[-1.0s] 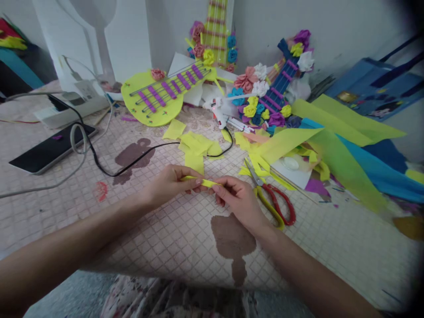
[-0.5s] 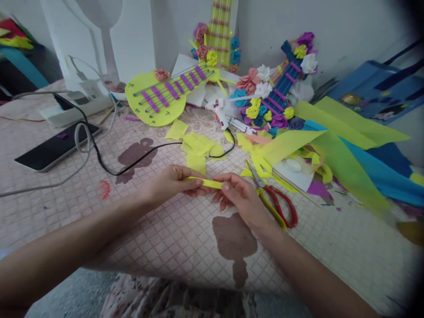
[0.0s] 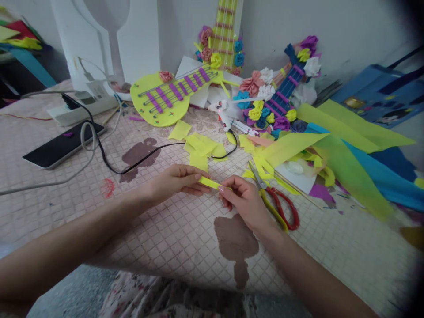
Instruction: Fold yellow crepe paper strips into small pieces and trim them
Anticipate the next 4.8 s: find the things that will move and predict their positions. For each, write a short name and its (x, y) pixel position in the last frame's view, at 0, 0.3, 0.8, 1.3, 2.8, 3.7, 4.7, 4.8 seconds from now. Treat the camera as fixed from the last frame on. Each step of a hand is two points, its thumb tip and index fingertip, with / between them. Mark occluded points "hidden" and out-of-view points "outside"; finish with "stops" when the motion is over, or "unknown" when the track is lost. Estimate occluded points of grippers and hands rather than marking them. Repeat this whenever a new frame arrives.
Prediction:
narrow folded yellow paper strip: (209, 183) (208, 181) (207, 185) (209, 185) (210, 189) (219, 188) (252, 166) (253, 165)
scissors with red and yellow handles: (272, 198) (272, 198) (272, 198) (272, 198) (272, 198) (272, 198) (288, 198) (297, 196)
left hand: (205, 177)/(210, 178) (207, 185)/(208, 175) (209, 190)/(211, 181) (208, 188)/(203, 181) (209, 186)/(204, 188) (212, 186)/(214, 185) (248, 171)/(250, 164) (248, 171)/(250, 164)
right hand: (219, 187)/(222, 192) (220, 187)/(223, 191) (214, 191)/(217, 194) (215, 191)/(219, 194) (213, 194)/(216, 197) (229, 190)/(224, 188) (283, 202)/(292, 193) (290, 202)/(301, 193)

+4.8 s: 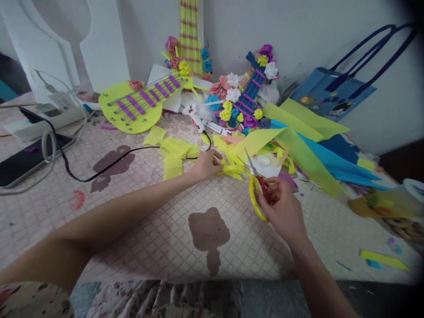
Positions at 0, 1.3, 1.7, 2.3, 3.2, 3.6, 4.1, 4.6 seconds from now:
scissors with red and yellow handles: (258, 185) (240, 191) stops
yellow crepe paper rectangle: (173, 168) (173, 168) (173, 168) (173, 168) (173, 168) (169, 168) (168, 167) (175, 181)
right hand: (253, 191)/(263, 182) (184, 194)/(185, 196) (183, 202)/(184, 204) (187, 198)/(187, 199) (188, 192)/(183, 187) (188, 192)/(183, 187) (191, 191)/(184, 181) (195, 196)/(185, 193)

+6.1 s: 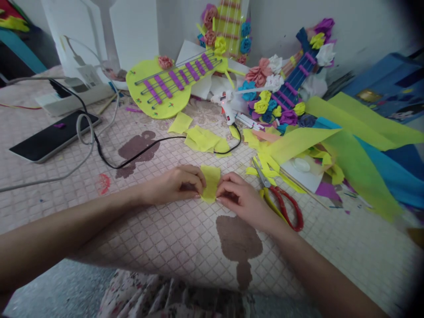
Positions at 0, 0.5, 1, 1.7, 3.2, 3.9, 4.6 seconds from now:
left hand: (201, 195)/(201, 199) (204, 195)/(204, 198) (203, 196)/(203, 199) (204, 194)/(205, 196) (204, 206)/(207, 197) (201, 194)/(206, 195) (200, 188)/(205, 192)

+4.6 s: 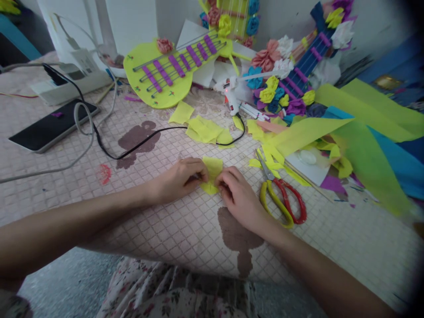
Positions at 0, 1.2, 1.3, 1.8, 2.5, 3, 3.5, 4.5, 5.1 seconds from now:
yellow crepe paper rectangle: (211, 176) (211, 177) (210, 177) (218, 154) (213, 180) (211, 175) (213, 176) (212, 178) (210, 179)
left hand: (201, 179)/(206, 183) (203, 173)/(205, 164) (203, 171)/(206, 164) (214, 167)/(214, 151) (200, 176)/(207, 166) (204, 166)/(208, 149) (206, 184)/(205, 188) (207, 191)/(206, 193) (199, 191)/(201, 193)
right hand: (223, 187)/(217, 189) (223, 170)/(223, 158) (220, 167)/(221, 157) (227, 159)/(230, 160) (222, 174)/(225, 162) (227, 184)/(219, 179) (226, 188)/(222, 186) (220, 193)/(217, 194) (218, 193)/(217, 194)

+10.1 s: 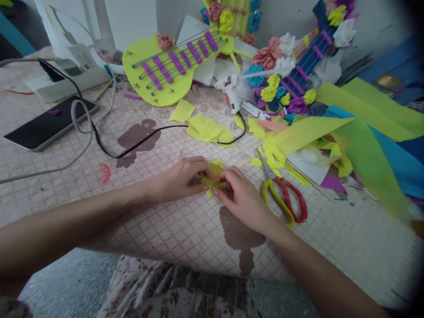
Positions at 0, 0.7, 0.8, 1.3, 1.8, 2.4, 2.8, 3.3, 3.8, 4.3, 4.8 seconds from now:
left hand: (208, 186)/(212, 183) (201, 186)/(203, 191) (201, 187)/(203, 191) (205, 187)/(205, 191) (206, 185)/(206, 188) (207, 185)/(209, 187) (206, 185)/(209, 185) (206, 184)/(208, 185) (206, 185)/(208, 186) (209, 183)/(210, 179) (209, 189)/(210, 176)
right hand: (218, 191)/(217, 185) (222, 197)/(218, 196) (222, 197)/(218, 197) (219, 192)/(216, 193) (219, 191)/(216, 192) (219, 191)/(215, 191) (215, 193)/(215, 192) (214, 188)/(214, 191) (210, 191)/(216, 191) (210, 193)/(216, 191) (221, 181)/(223, 181)

